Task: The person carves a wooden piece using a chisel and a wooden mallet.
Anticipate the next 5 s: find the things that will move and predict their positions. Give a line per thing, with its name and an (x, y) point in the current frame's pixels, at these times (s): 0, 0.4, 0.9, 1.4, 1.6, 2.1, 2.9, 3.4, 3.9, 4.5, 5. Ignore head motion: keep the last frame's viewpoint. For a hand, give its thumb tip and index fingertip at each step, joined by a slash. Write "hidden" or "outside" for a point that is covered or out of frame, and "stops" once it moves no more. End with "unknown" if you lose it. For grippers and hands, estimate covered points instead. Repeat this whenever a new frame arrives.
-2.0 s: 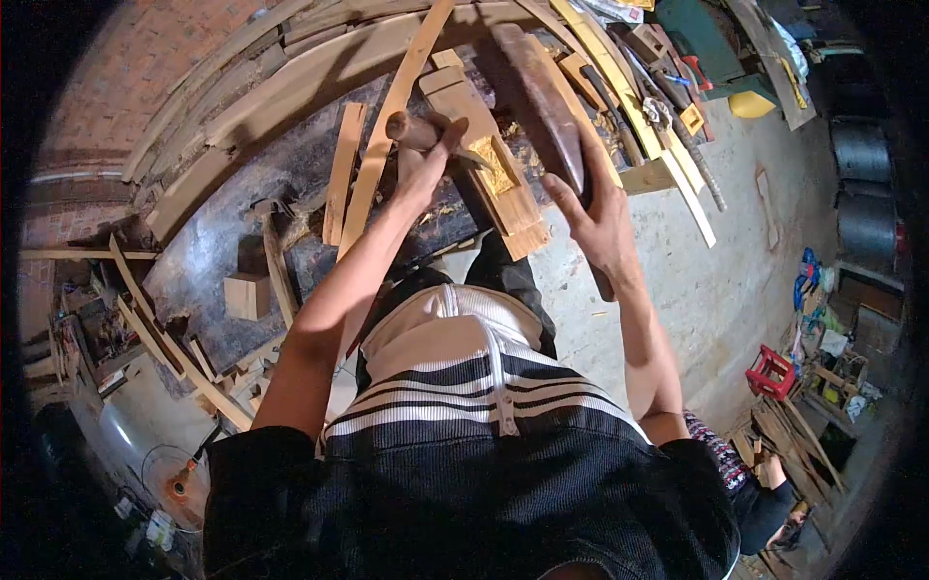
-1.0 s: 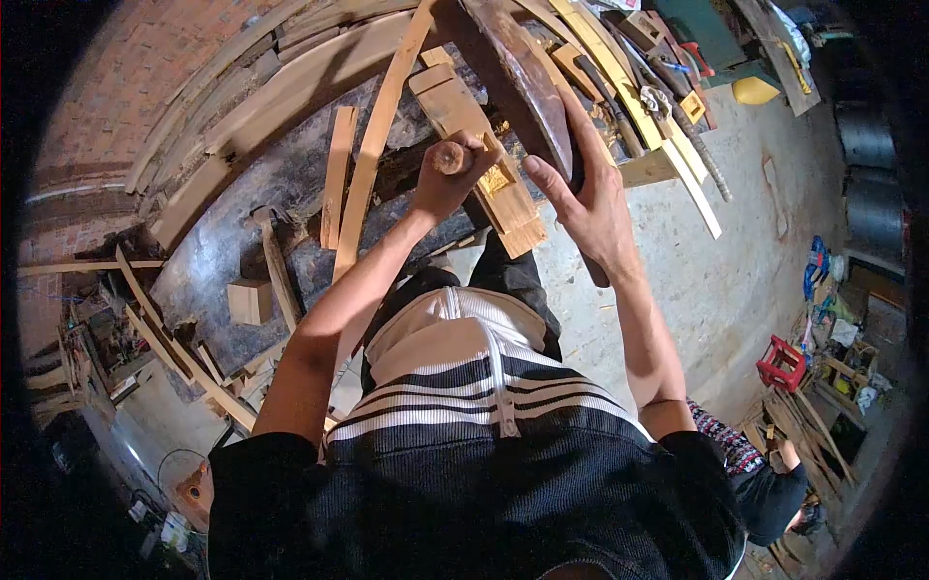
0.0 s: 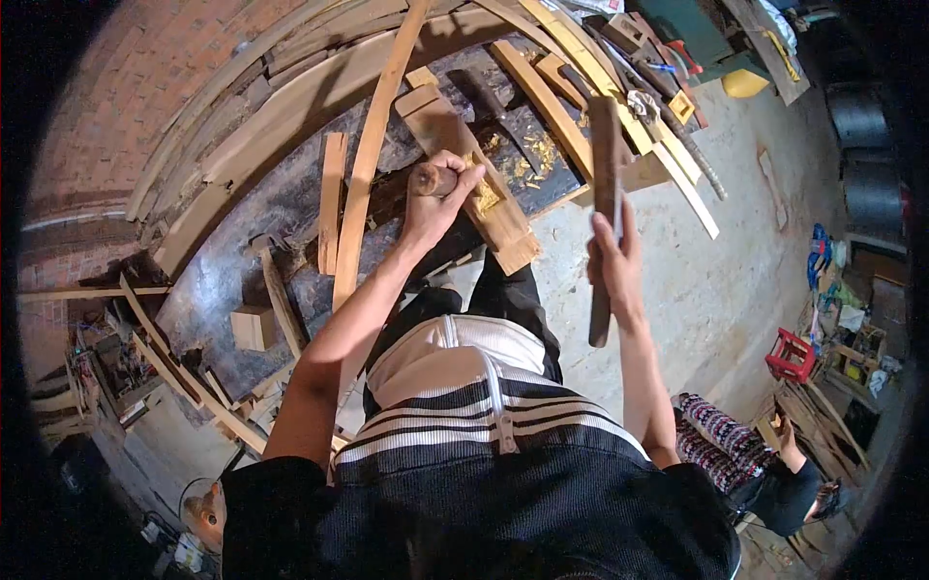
dark wooden mallet: (605, 188) (487, 110) (536, 136) (531, 157) (462, 131) (456, 168) (544, 183) (418, 203) (520, 171) (558, 204) (541, 169)
chisel with thick brown wooden handle: (434, 181) (458, 190) (417, 168) (449, 192) (457, 197) (439, 210) (439, 200) (444, 196) (448, 191) (427, 169) (468, 206)
left hand: (483, 170)/(468, 182) (494, 183)/(484, 181) (462, 154)/(453, 161) (492, 189)/(477, 193) (492, 190)/(482, 187) (484, 202)/(476, 197) (484, 193)/(473, 198) (469, 200)/(465, 180) (484, 184)/(472, 185) (465, 150)/(452, 162) (503, 197)/(488, 203)
right hand: (597, 217)/(611, 197) (513, 224)/(557, 113) (537, 210)/(568, 138) (529, 229)/(569, 152) (501, 239)/(530, 139) (494, 237)/(511, 158) (536, 235)/(569, 178) (477, 259)/(467, 175) (517, 229)/(550, 164) (552, 249)/(585, 202) (534, 239)/(577, 172)

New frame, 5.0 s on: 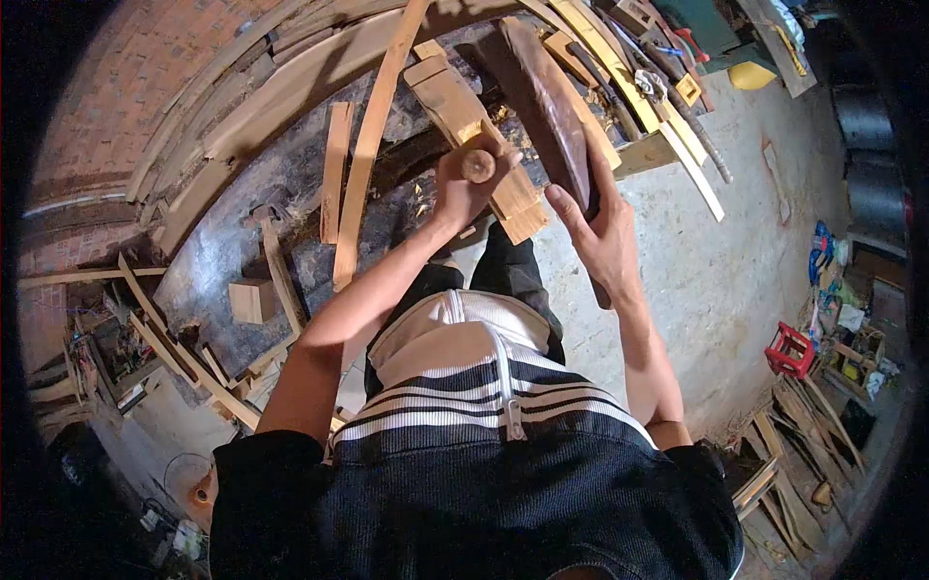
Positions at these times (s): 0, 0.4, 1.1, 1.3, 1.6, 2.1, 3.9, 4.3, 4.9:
dark wooden mallet: (555, 123) (464, 145) (550, 111) (479, 64) (483, 103) (539, 132) (436, 156) (520, 116) (561, 115)
chisel with thick brown wooden handle: (478, 165) (474, 162) (466, 154) (464, 154) (436, 137) (436, 133) hidden (432, 145) (466, 159)
left hand: (514, 157)/(497, 163) (496, 163)/(491, 158) (502, 144)/(487, 152) (493, 148)/(488, 148) (473, 135)/(466, 129) (481, 128)/(469, 135) (493, 170)/(485, 158) (467, 130)/(460, 131) (512, 153)/(494, 157)
right hand: (547, 191)/(589, 129) (511, 218)/(527, 134) (542, 188)/(587, 115) (520, 203)/(571, 94) (514, 186)/(543, 105) (535, 194)/(570, 135) (500, 225)/(495, 141) (526, 186)/(561, 118) (551, 190)/(594, 128)

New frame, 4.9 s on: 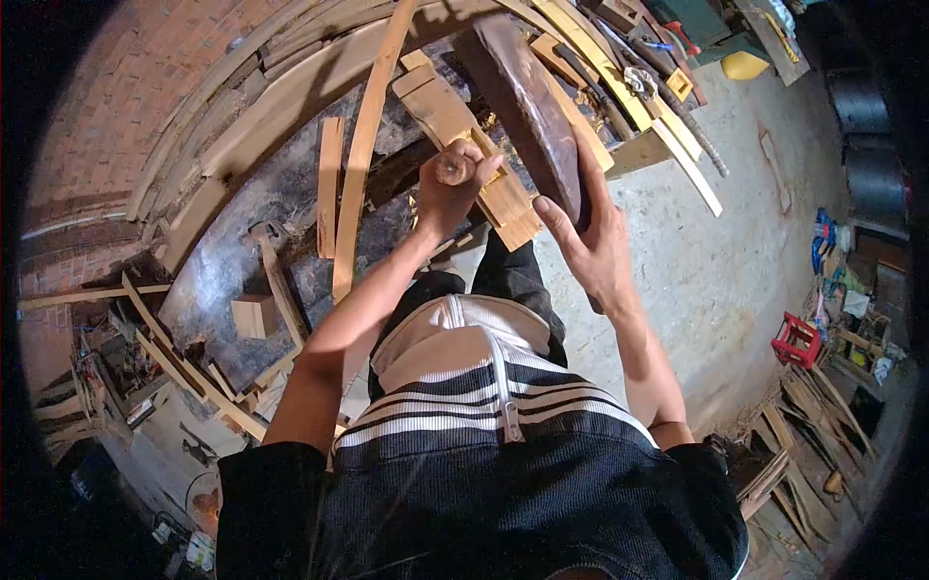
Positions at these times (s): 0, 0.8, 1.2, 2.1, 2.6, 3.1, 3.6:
dark wooden mallet: (543, 123) (518, 123) (535, 146) (532, 125) (539, 125) (433, 134) (548, 130)
chisel with thick brown wooden handle: (454, 171) (417, 140) (450, 158) (424, 142) (453, 165) (433, 155) (412, 145)
left hand: (499, 163)/(482, 168) (459, 133)/(447, 138) (491, 155)/(477, 160) (470, 135)/(459, 139) (494, 163)/(486, 167) (488, 183)/(481, 172) (455, 134)/(444, 140)
right hand: (536, 201)/(578, 134) (525, 185)/(560, 118) (539, 208)/(575, 148) (530, 191)/(570, 128) (532, 202)/(572, 134) (488, 230)/(511, 131) (537, 187)/(577, 130)

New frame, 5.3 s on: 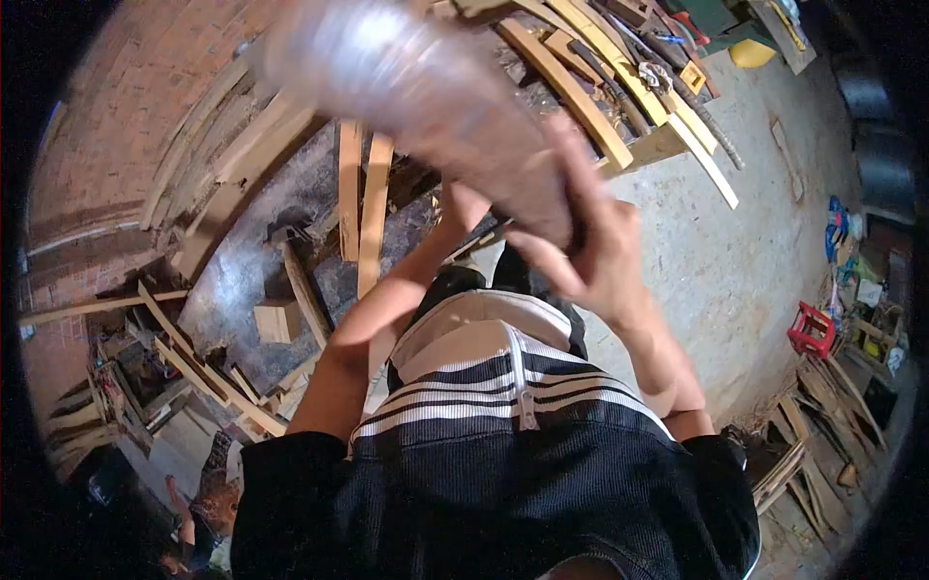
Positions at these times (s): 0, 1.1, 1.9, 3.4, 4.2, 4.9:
dark wooden mallet: (436, 109) (563, 118) (524, 119) (571, 130) (601, 133) (609, 118)
chisel with thick brown wooden handle: hidden (472, 176) (442, 141) (492, 172) (561, 185) (496, 146)
left hand: (499, 165)/(494, 156) (500, 151)/(494, 159) (478, 129)/(471, 125) (528, 183)/(515, 176) (579, 191)/(570, 181) (534, 158)/(522, 145)
right hand: (514, 226)/(546, 117) (564, 190)/(600, 122) (542, 193)/(567, 125) (568, 196)/(603, 129) (591, 197)/(630, 139) (600, 191)/(638, 134)

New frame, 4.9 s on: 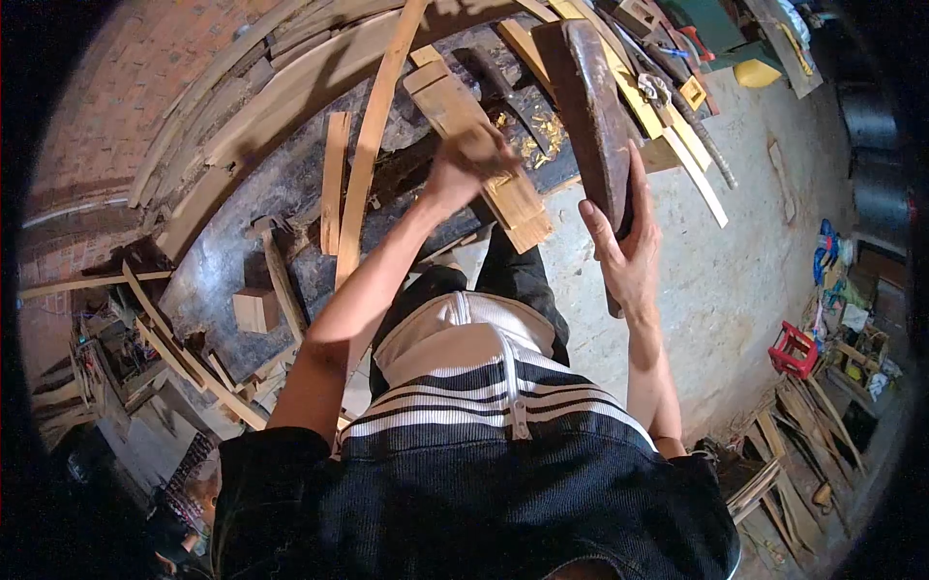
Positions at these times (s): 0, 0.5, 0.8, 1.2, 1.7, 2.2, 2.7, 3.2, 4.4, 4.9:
dark wooden mallet: (598, 130) (574, 138) (557, 113) (480, 142) (560, 134) (497, 130) (506, 141) (609, 187) (685, 193) (625, 194)
chisel with thick brown wooden handle: (479, 151) (481, 170) (471, 169) (479, 184) (447, 122) (471, 164) (439, 170) (490, 105) hidden (554, 121)
narrow chisel with dark handle: (607, 93) (607, 93) (607, 93) (607, 93) (607, 93) (607, 93) (607, 93) (607, 93) (611, 97) (478, 87)
left hand: (518, 166)/(506, 152) (513, 165)/(501, 165) (514, 161)/(495, 172) (515, 190)/(514, 164) (482, 113)/(468, 120) (495, 179)/(494, 171) (474, 160)/(468, 159) (532, 109)/(523, 106) (630, 115)/(641, 118) (499, 42)/(488, 65)
right hand: (581, 206)/(628, 149) (560, 207)/(604, 145) (545, 207)/(599, 128) (531, 231)/(545, 140) (545, 201)/(589, 138) (522, 242)/(570, 147) (518, 215)/(553, 144) (599, 212)/(620, 188) (672, 205)/(690, 202) (610, 222)/(638, 202)

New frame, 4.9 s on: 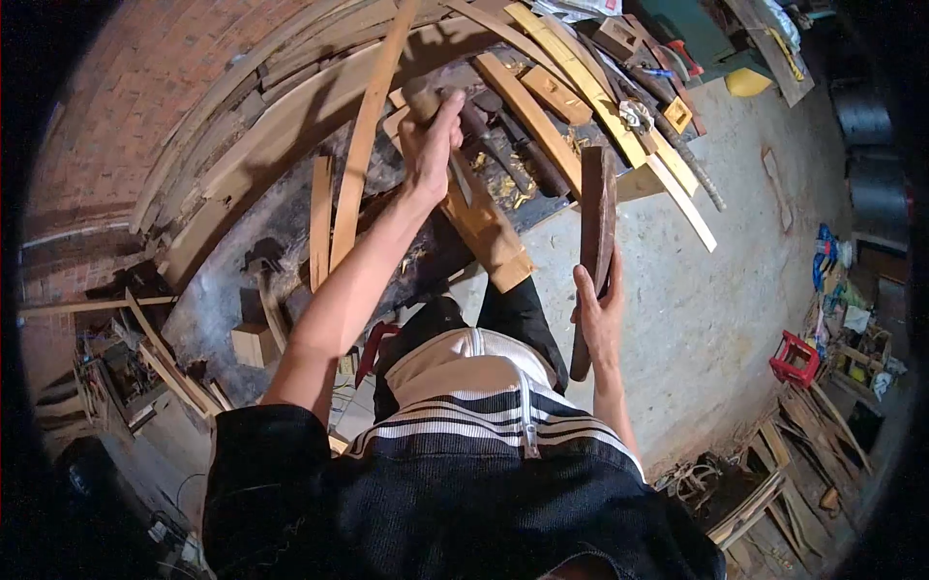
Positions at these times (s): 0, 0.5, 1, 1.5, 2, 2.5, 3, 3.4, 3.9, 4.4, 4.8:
dark wooden mallet: (597, 239) (529, 232) (383, 262) (530, 249) (546, 254) (439, 268) (520, 239) (548, 243) (571, 227) (536, 237) (569, 257)
narrow chisel with dark handle: (443, 142) (419, 223) (410, 225) (400, 228) (416, 240) (416, 233) (415, 227) (442, 230) (485, 223) (514, 249) (520, 247)
left hand: (459, 95)/(449, 120) (457, 227)/(444, 232) (469, 248)/(478, 223) (406, 217)/(409, 225) (435, 230)/(430, 239) (489, 263)/(488, 247) (451, 220)/(444, 225) (483, 236)/(465, 236) (508, 238)/(492, 218) (525, 267)/(542, 248) (526, 257)/(533, 250)
right hand: (579, 270)/(611, 245) (512, 290)/(552, 237) (442, 338)/(442, 267) (508, 302)/(552, 242) (530, 301)/(571, 254) (486, 338)/(500, 271) (512, 303)/(555, 244) (528, 302)/(577, 250) (539, 296)/(595, 242) (535, 312)/(586, 259) (543, 321)/(597, 274)

